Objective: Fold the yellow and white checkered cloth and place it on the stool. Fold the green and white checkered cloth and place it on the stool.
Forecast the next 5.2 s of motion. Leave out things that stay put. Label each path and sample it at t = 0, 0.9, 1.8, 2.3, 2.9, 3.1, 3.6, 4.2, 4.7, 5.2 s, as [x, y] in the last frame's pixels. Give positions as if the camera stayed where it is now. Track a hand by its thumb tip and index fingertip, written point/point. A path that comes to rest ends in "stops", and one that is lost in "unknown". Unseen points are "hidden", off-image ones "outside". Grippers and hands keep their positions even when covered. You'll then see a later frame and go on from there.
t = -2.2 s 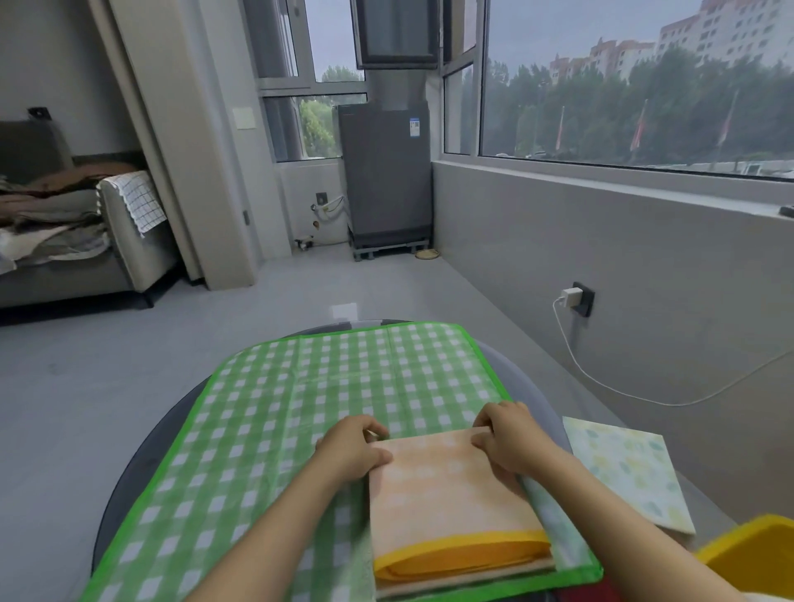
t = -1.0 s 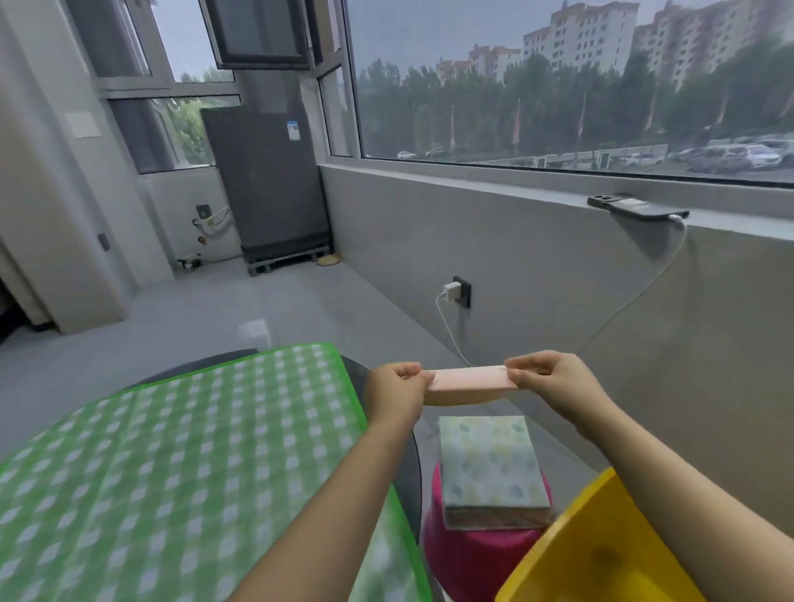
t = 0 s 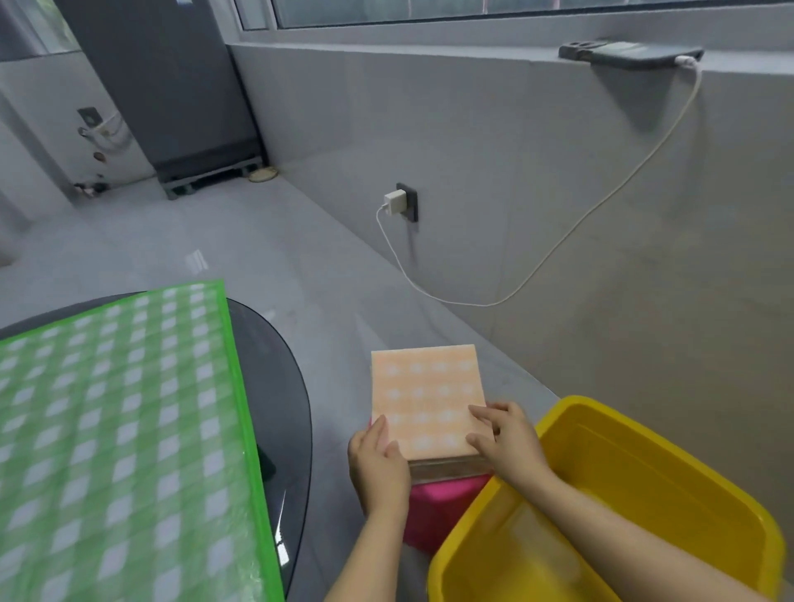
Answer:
yellow and white checkered cloth: [428, 401] [427, 397] [460, 376] stops
green and white checkered cloth: [118, 447] [118, 447] [118, 447] [118, 447] [98, 477] [91, 481] [44, 472] [36, 550] [59, 516] [11, 535]
left hand: [389, 442]/[383, 416] [396, 420]/[382, 401] outside outside outside outside outside outside outside outside
right hand: [468, 432]/[472, 403] [465, 413]/[470, 383] outside outside outside outside outside outside outside/[12, 480] outside/[26, 476]

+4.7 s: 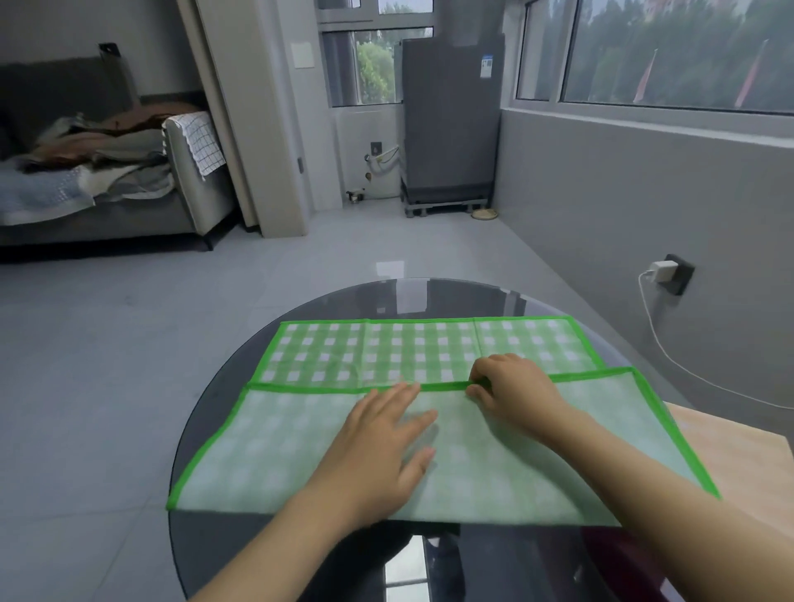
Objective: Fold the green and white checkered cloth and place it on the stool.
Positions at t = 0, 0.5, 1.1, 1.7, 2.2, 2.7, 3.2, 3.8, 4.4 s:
left hand: [435, 443]/[441, 398] [452, 468]/[447, 411] [449, 461]/[446, 404] [442, 466]/[441, 402] [448, 479]/[449, 413] [359, 463]/[348, 401] [356, 435]/[346, 393] [394, 318]/[392, 314] [395, 289]/[390, 290]
right hand: [465, 376]/[470, 372] [462, 375]/[470, 374] [448, 437]/[439, 419] [556, 426]/[556, 382] [505, 426]/[505, 381] [474, 437]/[470, 391] [471, 420]/[468, 380] [470, 318]/[472, 314] [481, 290]/[484, 291]

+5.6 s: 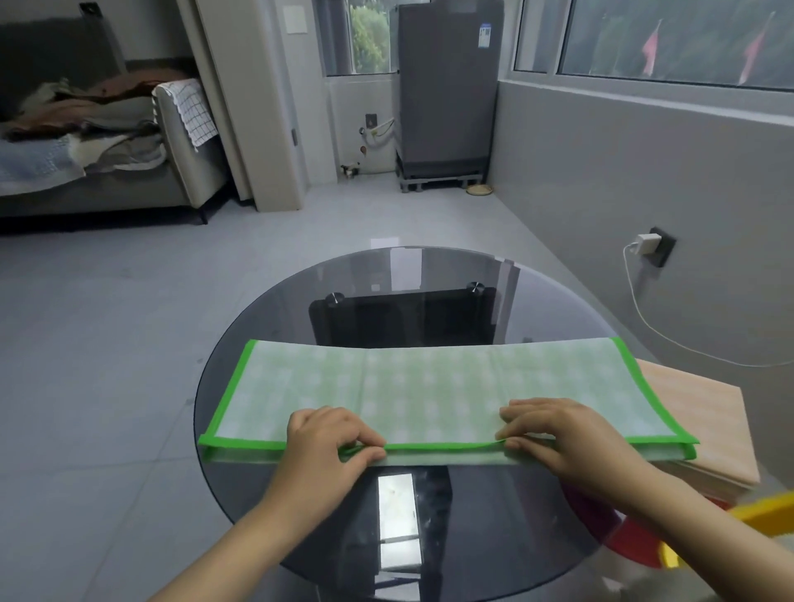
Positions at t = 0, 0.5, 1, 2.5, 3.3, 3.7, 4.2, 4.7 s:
green and white checkered cloth: [437, 397] [435, 400] [442, 397] [441, 407] [441, 407] [441, 407] [450, 409] [451, 407]
left hand: [389, 452]/[383, 443] [403, 462]/[392, 465] [428, 371]/[428, 341] [442, 374]/[435, 335] [322, 371]/[316, 338] [304, 361]/[317, 343] [306, 369]/[284, 357] [285, 311]/[287, 321]
right hand: [506, 448]/[499, 442] [496, 451]/[481, 442] [495, 459]/[484, 448] [527, 352]/[537, 320] [455, 363]/[450, 330] [446, 361]/[436, 330] [363, 414]/[365, 361] [361, 448]/[371, 362]

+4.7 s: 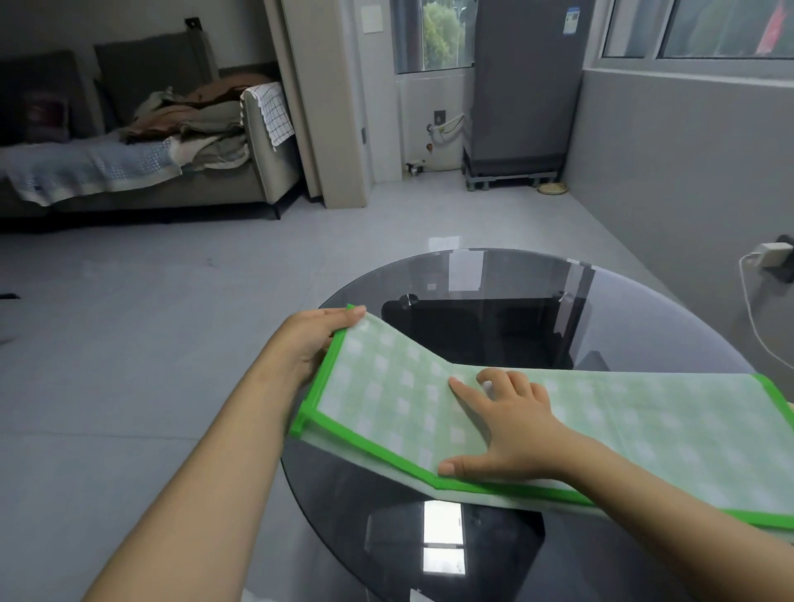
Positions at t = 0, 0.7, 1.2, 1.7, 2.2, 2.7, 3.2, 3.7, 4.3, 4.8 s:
green and white checkered cloth: [546, 434] [644, 447] [635, 443] [633, 439] [590, 407] [596, 407] [590, 410] [579, 406] [583, 392] [601, 446]
left hand: [367, 313]/[367, 323] [545, 306]/[524, 317] [581, 364]/[556, 362] [543, 382]/[550, 368] [555, 416]/[519, 393] [560, 422]/[546, 368] [560, 380]/[539, 387] [519, 349]/[497, 337] [510, 326]/[516, 347] [511, 343]/[528, 375]
right hand: [441, 466]/[450, 373] [589, 341]/[559, 362] [584, 444]/[594, 411] [584, 437]/[594, 410] [599, 388]/[587, 375] [646, 440]/[604, 373] [620, 425]/[625, 397] [635, 369]/[653, 388] [650, 351]/[654, 368] [642, 372]/[649, 385]

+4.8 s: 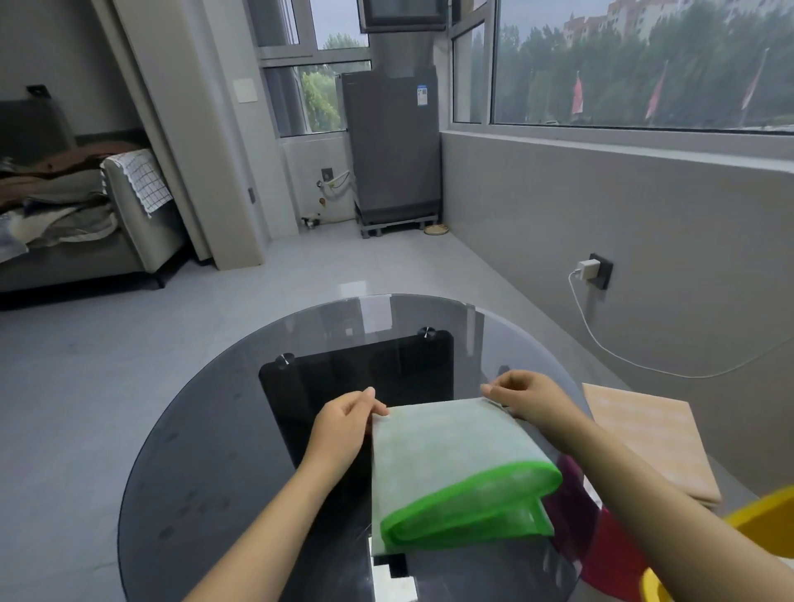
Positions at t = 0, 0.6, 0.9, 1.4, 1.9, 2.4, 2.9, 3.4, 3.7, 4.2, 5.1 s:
green and white checkered cloth: [457, 465] [456, 470] [457, 468] [446, 470] [453, 467] [526, 424] [707, 340] [675, 364] [647, 420] [640, 434] [630, 447]
left hand: [369, 387]/[387, 414] [401, 414]/[406, 407] [412, 428]/[405, 426] [429, 449]/[419, 402] [390, 427]/[391, 402] [460, 362]/[458, 353] [672, 302]/[655, 312] [637, 374]/[641, 356] [616, 439]/[622, 419] [618, 457]/[623, 448] [589, 428]/[568, 420]
right hand: [479, 390]/[486, 400] [473, 405]/[469, 398] [476, 415]/[470, 409] [462, 442]/[465, 396] [473, 406]/[477, 386] [566, 361]/[570, 362] [786, 303]/[766, 316] [727, 389]/[722, 368] [692, 452]/[695, 427] [687, 471]/[690, 445] [665, 443]/[672, 420]

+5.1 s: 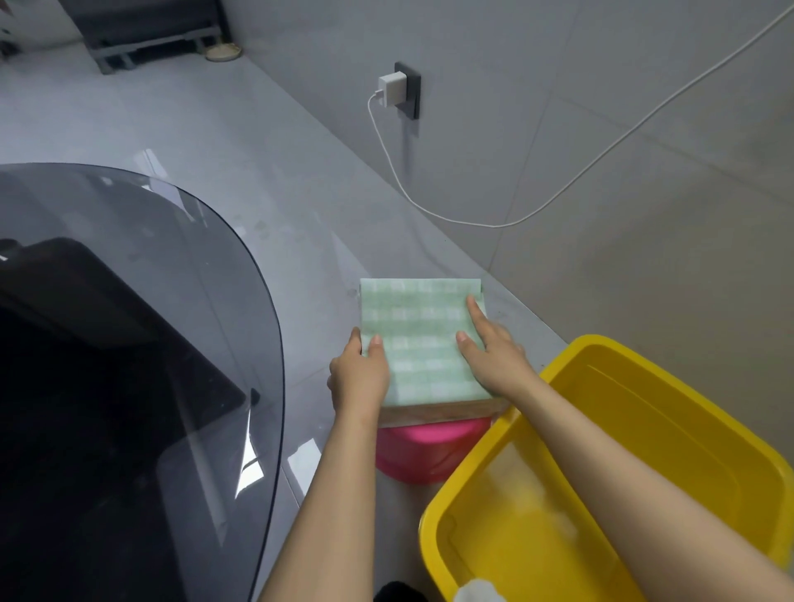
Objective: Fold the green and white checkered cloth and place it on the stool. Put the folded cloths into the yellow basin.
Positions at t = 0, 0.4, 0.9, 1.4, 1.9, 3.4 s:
yellow and white checkered cloth: [437, 408] [417, 431] [487, 443] hidden hidden hidden
green and white checkered cloth: [424, 341] [406, 356] [443, 322] [650, 438] [594, 501] [558, 512]
stack of folded leaf-print cloths: [437, 417] [416, 438] [461, 423] [519, 511] [566, 584] hidden
left hand: [373, 334]/[354, 323] [356, 353]/[344, 346] [379, 323]/[377, 307] [630, 448]/[609, 349] [580, 510]/[590, 425] [531, 526]/[566, 465]
right hand: [460, 329]/[470, 295] [445, 345]/[450, 308] [500, 317]/[502, 278] [697, 473]/[756, 397] [597, 534]/[683, 510] [548, 523]/[602, 498]

